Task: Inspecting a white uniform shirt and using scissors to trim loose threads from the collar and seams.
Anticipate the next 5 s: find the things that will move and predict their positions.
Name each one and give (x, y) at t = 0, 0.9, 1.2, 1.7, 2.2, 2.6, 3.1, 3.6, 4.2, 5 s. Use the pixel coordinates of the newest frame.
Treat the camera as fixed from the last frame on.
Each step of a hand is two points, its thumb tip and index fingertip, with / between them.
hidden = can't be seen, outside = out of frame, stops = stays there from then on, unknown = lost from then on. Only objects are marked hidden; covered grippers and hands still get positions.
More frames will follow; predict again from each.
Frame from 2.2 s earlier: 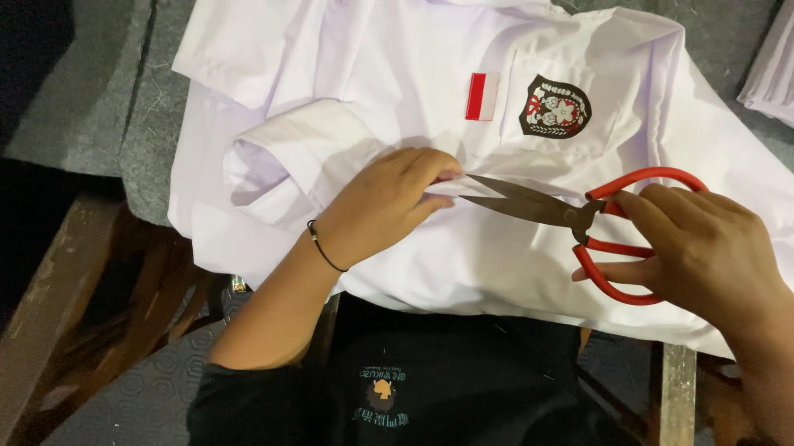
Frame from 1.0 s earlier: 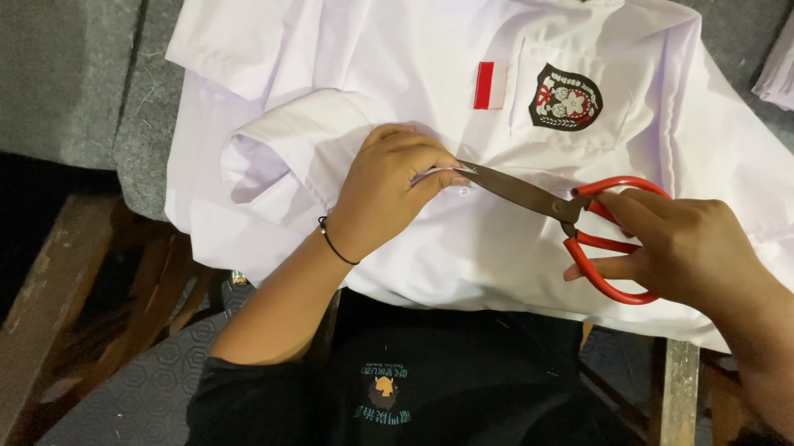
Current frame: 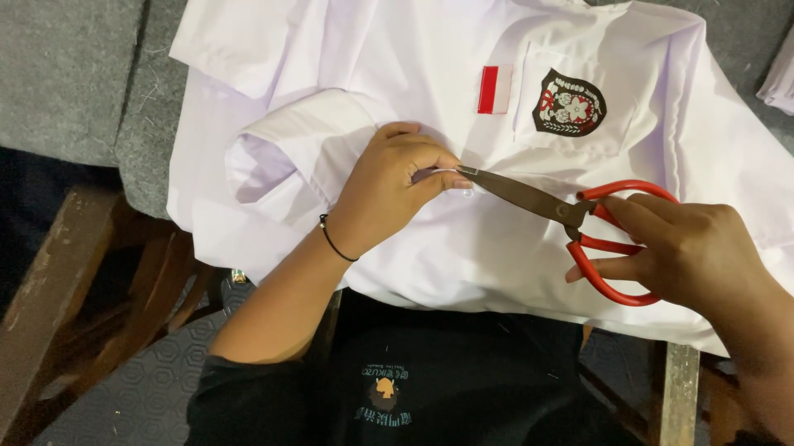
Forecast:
red-handled scissors: (573, 216) (566, 213) (584, 201) (752, 33) (719, 9) outside outside stops
white uniform shirt with badge and flag patch: (526, 181) (524, 182) (524, 185) (540, 185) (550, 185) (549, 188) (548, 185) (545, 174) (554, 172) (551, 182)
left hand: (469, 183)/(456, 184) (469, 184)/(456, 189) (469, 184)/(466, 176) (475, 178)/(475, 185) (477, 192)/(475, 175) (480, 193)/(469, 190) (479, 202)/(474, 196) (493, 169)/(478, 174) (498, 172)/(485, 178) (493, 164)/(487, 178)
right hand: (572, 272)/(607, 211) (561, 270)/(597, 211) (576, 270)/(614, 203) (683, 86)/(754, 59) (716, 11)/(761, 19) (712, 15)/outside (516, 236)/(519, 226) (482, 205)/(483, 191) (489, 194)/(491, 186) (487, 204)/(493, 194)

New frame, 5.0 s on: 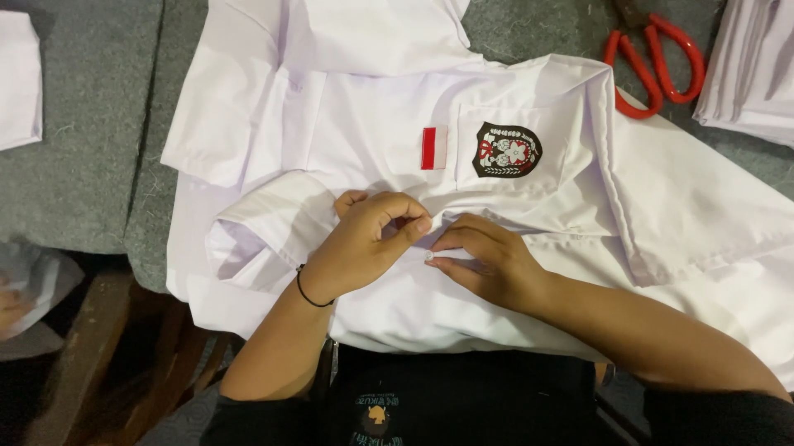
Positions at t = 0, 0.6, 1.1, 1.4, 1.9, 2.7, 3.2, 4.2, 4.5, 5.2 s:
white uniform shirt with badge and flag patch: (484, 233) (480, 231) (478, 232) (479, 232) (480, 236) (487, 240) (490, 242) (494, 237) (494, 229) (502, 227)
left hand: (428, 223)/(428, 234) (418, 224)/(418, 239) (419, 233)/(419, 243) (423, 260)/(423, 242) (425, 245)/(419, 247) (422, 238)/(425, 247) (428, 239)/(429, 254) (506, 244)/(507, 230) (508, 220)/(508, 221) (527, 207)/(511, 212)
right hand: (432, 258)/(433, 249) (429, 254)/(425, 249) (426, 248)/(427, 249) (428, 250)/(434, 252) (437, 249)/(434, 246) (440, 250)/(446, 255) (446, 255)/(451, 252) (544, 264)/(544, 246) (593, 262)/(592, 229) (632, 251)/(630, 235)

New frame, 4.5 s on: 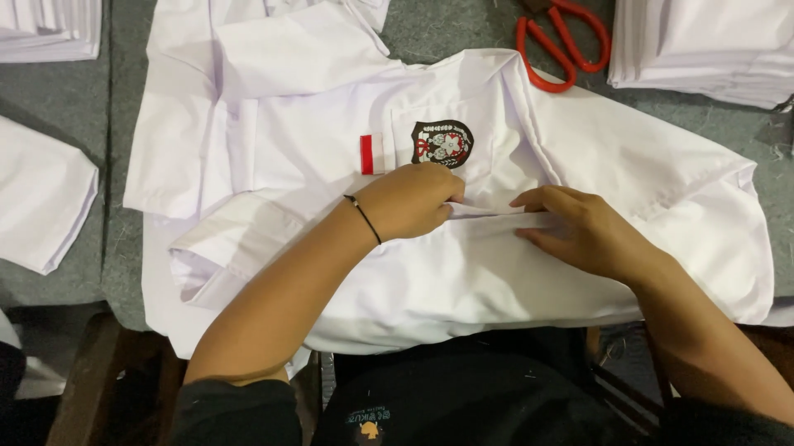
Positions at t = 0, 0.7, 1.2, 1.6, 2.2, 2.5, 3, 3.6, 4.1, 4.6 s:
left hand: (447, 208)/(450, 209) (455, 193)/(445, 200) (455, 247)/(465, 232) (437, 221)/(441, 214) (444, 230)/(442, 227) (444, 228)/(444, 227) (449, 224)/(446, 223) (446, 216)/(437, 221) (457, 218)/(461, 215) (525, 202)/(530, 207)
right hand: (526, 233)/(518, 203) (557, 216)/(553, 202) (581, 214)/(586, 210) (649, 251)/(638, 253) (677, 195)/(690, 136) (786, 144)/(755, 111) (729, 206)/(701, 155) (551, 240)/(537, 232) (519, 225)/(518, 207) (555, 222)/(553, 208)

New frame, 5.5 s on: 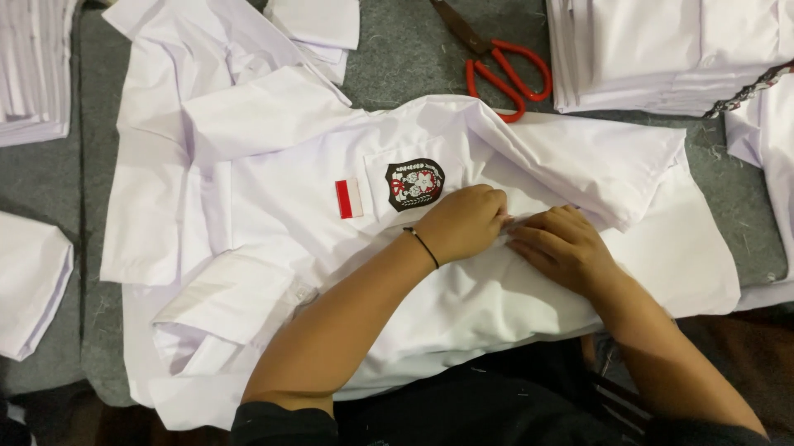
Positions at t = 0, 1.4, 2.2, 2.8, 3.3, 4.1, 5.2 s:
left hand: (498, 215)/(495, 221) (509, 237)/(511, 232) (508, 244)/(511, 247) (505, 243)/(509, 244) (507, 244)/(510, 252) (553, 244)/(560, 234) (592, 202)/(589, 198)
right hand: (510, 238)/(511, 232) (520, 233)/(526, 227) (532, 227)/(534, 242) (536, 232)/(536, 252) (536, 239)/(537, 256) (645, 202)/(640, 171) (606, 224)/(612, 217)

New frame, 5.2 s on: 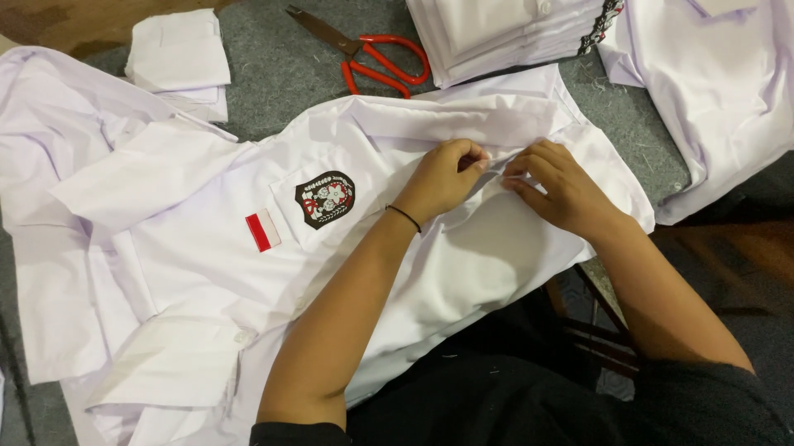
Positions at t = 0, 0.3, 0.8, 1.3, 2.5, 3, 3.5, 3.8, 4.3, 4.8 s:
left hand: (486, 166)/(485, 162) (485, 163)/(487, 162) (483, 159)/(487, 160) (484, 159)/(492, 157) (494, 169)/(496, 165) (491, 172)/(495, 170) (490, 175)/(495, 180) (495, 176)/(483, 161) (488, 174)/(491, 180) (466, 214)/(485, 191)
right hand: (504, 184)/(506, 175) (494, 182)/(496, 171) (498, 197)/(502, 179) (509, 185)/(509, 167) (495, 181)/(498, 173) (499, 179)/(506, 172) (503, 174)/(509, 166) (501, 171)/(507, 168) (506, 170)/(512, 173) (511, 179)/(522, 169)

